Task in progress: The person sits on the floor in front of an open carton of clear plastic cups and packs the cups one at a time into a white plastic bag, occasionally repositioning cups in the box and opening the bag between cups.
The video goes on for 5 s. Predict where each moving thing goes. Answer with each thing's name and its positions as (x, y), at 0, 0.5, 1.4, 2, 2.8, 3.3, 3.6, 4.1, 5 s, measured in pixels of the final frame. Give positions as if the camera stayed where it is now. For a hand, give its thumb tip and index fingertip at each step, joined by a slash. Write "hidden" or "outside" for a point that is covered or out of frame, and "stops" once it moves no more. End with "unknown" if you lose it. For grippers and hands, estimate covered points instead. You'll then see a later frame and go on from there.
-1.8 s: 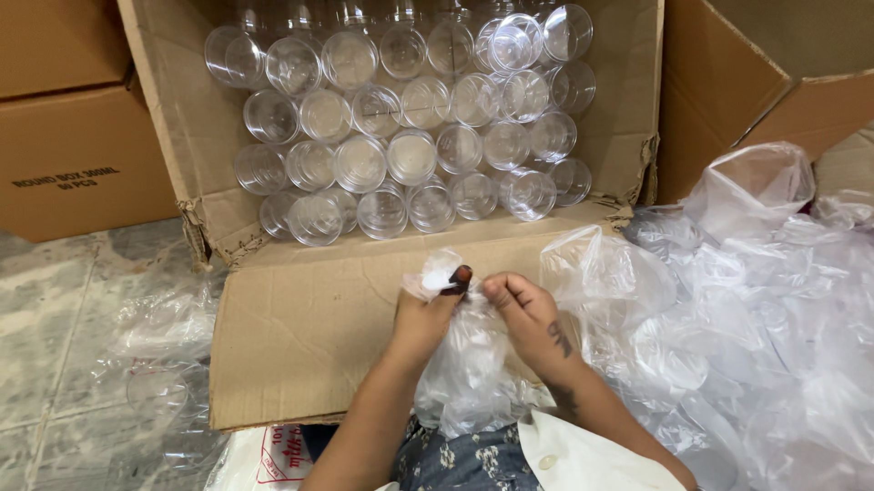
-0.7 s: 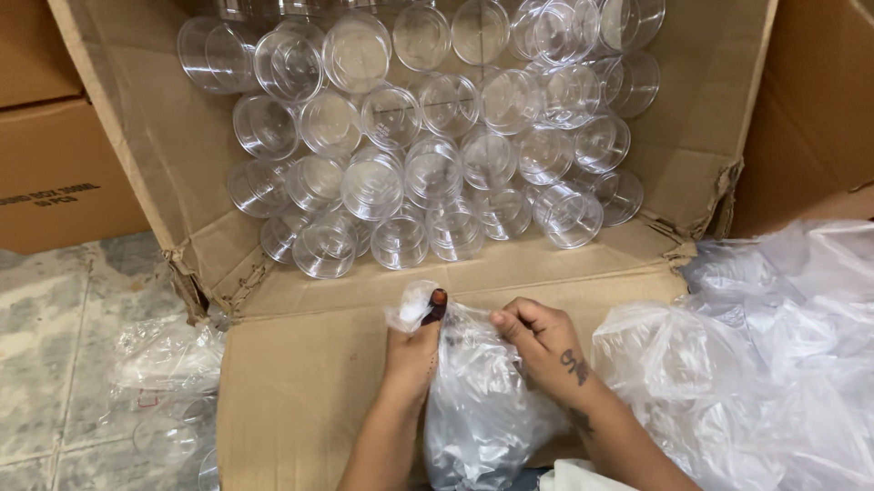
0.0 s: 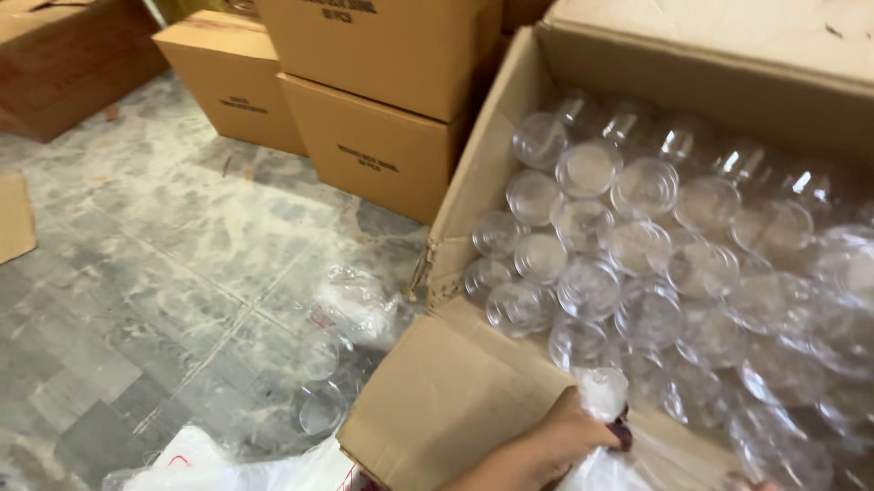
bunch of white plastic bags: (608, 457) (629, 365) outside outside outside (564, 453) (606, 378) (614, 428) (570, 481)
left hand: (624, 435)/(620, 399) (615, 342)/(594, 305) (552, 416)/(568, 386) outside/(602, 468) outside (579, 359)/(579, 349) (597, 304)/(587, 290) (621, 356)/(610, 361) (605, 454)/(632, 425)
right hand: (716, 406)/(712, 404) (587, 308)/(596, 302) outside outside/(653, 488) outside (676, 387)/(675, 395) (651, 298)/(686, 283) (670, 353)/(669, 353) outside/(868, 488)

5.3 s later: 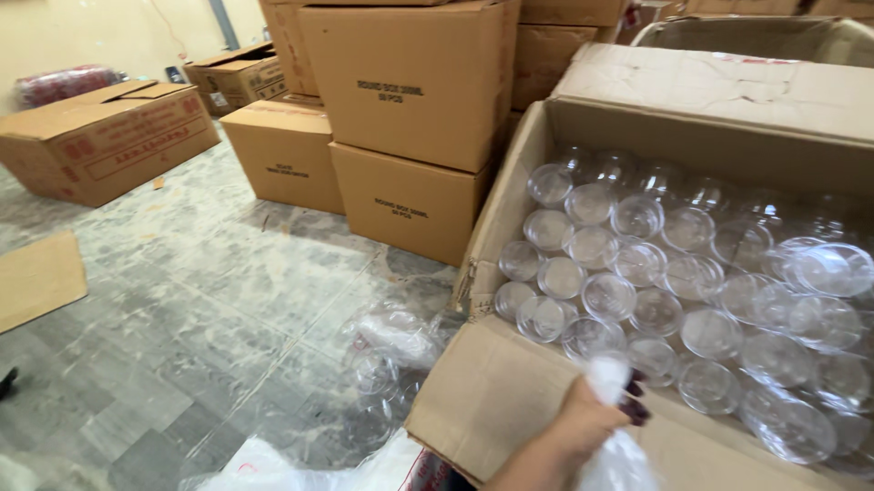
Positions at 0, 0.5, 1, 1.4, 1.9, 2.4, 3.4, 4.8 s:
bunch of white plastic bags: (615, 443) outside outside outside outside outside (585, 410) outside
left hand: (636, 415)/(646, 378) (625, 451)/(643, 416) (670, 461)/(654, 438) (678, 465)/(663, 445) (668, 468)/(670, 467) (600, 414)/(632, 453) (563, 337)/(558, 319) (622, 430)/(628, 376)
right hand: (772, 418)/(775, 406) (689, 477)/(689, 476) (674, 482)/(680, 482) (719, 490)/outside (702, 485)/(695, 488) (691, 470)/(698, 473) (600, 329)/(608, 315) outside

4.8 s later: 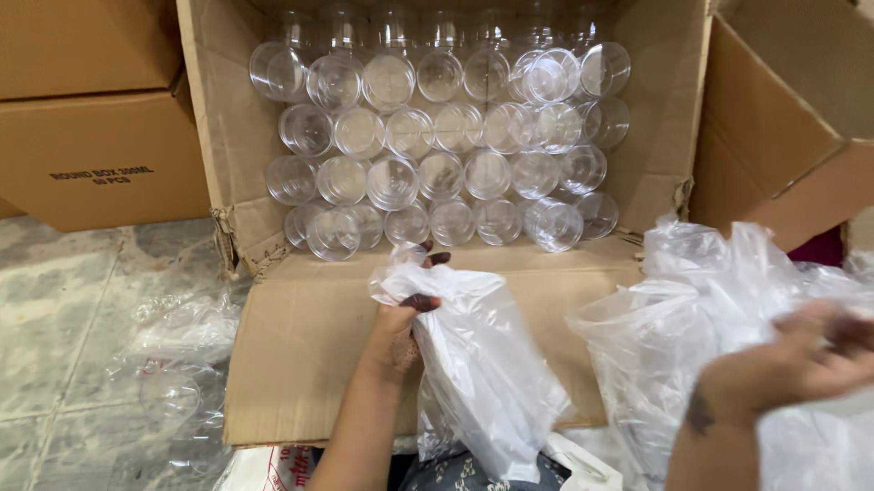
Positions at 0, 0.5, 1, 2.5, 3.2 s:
bunch of white plastic bags: (478, 368) (491, 379) (486, 386) (466, 374) (425, 289)
left hand: (438, 304)/(430, 250) (501, 317)/(489, 312) (481, 315)/(484, 302) (437, 310)/(433, 299) (379, 222)/(384, 196)
right hand: (810, 314)/(806, 320) (523, 307)/(519, 298) (520, 318)/(518, 315) (537, 251)/(527, 257) (438, 176)/(432, 177)

